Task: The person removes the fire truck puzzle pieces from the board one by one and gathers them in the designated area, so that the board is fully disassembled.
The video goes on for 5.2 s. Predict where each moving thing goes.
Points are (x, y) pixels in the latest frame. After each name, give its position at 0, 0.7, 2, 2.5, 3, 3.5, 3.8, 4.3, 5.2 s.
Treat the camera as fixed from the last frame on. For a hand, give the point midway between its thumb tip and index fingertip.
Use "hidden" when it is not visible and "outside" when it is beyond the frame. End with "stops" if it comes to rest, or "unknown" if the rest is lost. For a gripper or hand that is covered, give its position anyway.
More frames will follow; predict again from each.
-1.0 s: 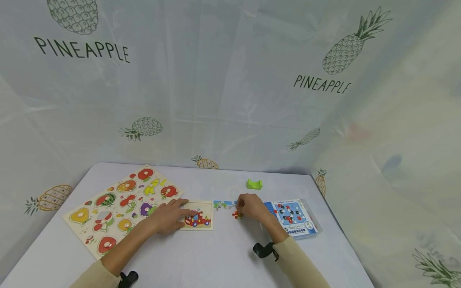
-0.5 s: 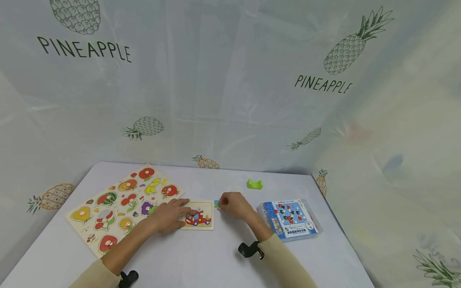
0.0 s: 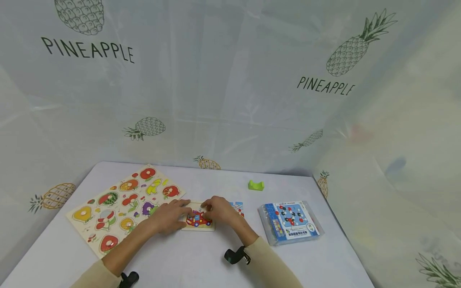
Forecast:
red and blue center puzzle piece: (199, 216) (199, 215) (199, 216) (199, 215) (200, 213) (218, 207) (225, 211) (229, 214) (230, 215)
right hand: (201, 215) (198, 216) (201, 211) (200, 211) (202, 209) (219, 202) (227, 207) (231, 212) (230, 212)

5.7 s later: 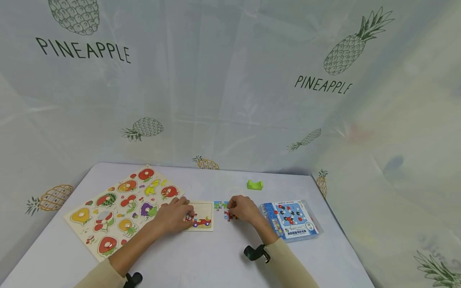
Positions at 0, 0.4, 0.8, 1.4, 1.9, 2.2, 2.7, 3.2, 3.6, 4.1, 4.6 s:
red and green edge puzzle piece: hidden hidden hidden (190, 216) (190, 216) (190, 216) (190, 216) (190, 216) (190, 215) (197, 210) (205, 205)
left hand: (193, 225) (192, 224) (191, 224) (190, 215) stops
right hand: (229, 213) (229, 213) (226, 211) (203, 213) (192, 217) (192, 218) (191, 216) (191, 216) (192, 216) (199, 210) (208, 204)

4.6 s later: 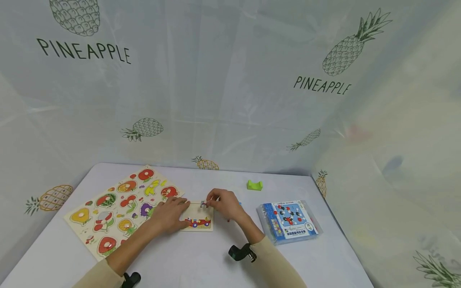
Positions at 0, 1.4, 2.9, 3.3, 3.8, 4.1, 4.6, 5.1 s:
red and green edge puzzle piece: (205, 206) (218, 215) (218, 216) (218, 215) (218, 215) (217, 215) hidden hidden
right hand: (207, 204) (219, 214) (220, 216) (219, 215) (219, 215) (219, 214) (210, 218) (205, 225)

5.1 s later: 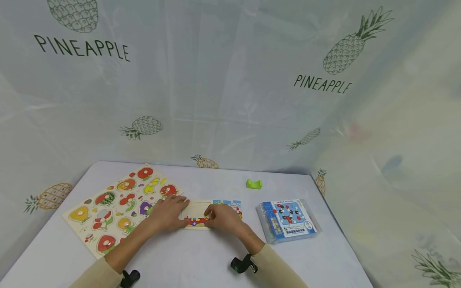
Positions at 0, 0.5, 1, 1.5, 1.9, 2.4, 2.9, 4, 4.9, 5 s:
corner puzzle piece with front wheel: (205, 222) (205, 222) (205, 221) (205, 221) (209, 217) (228, 213) (234, 219) (238, 223) stops
right hand: (205, 224) (204, 224) (204, 223) (206, 220) (209, 216) (226, 209) (236, 219) (238, 223) (215, 220) (210, 221)

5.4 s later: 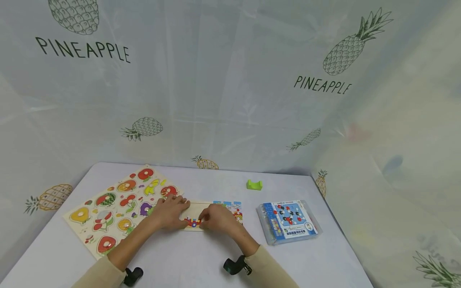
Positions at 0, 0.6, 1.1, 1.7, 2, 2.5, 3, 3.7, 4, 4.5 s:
edge puzzle piece with rear wheel: (196, 223) (195, 223) (195, 223) (197, 219) (212, 216) (227, 222) stops
right hand: (199, 226) (199, 227) (199, 225) (202, 221) (216, 217) (231, 221) (232, 226) stops

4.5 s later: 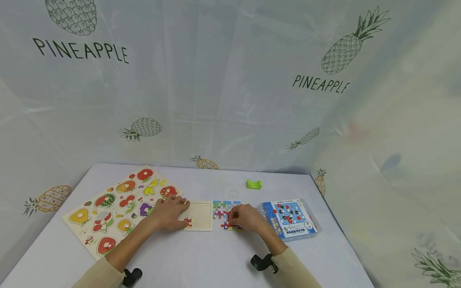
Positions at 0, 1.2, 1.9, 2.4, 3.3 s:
red and yellow corner puzzle piece: (188, 222) (188, 223) (188, 221) (194, 219) (218, 222)
right hand: (230, 226) (191, 222) (186, 222) (194, 216) (217, 221)

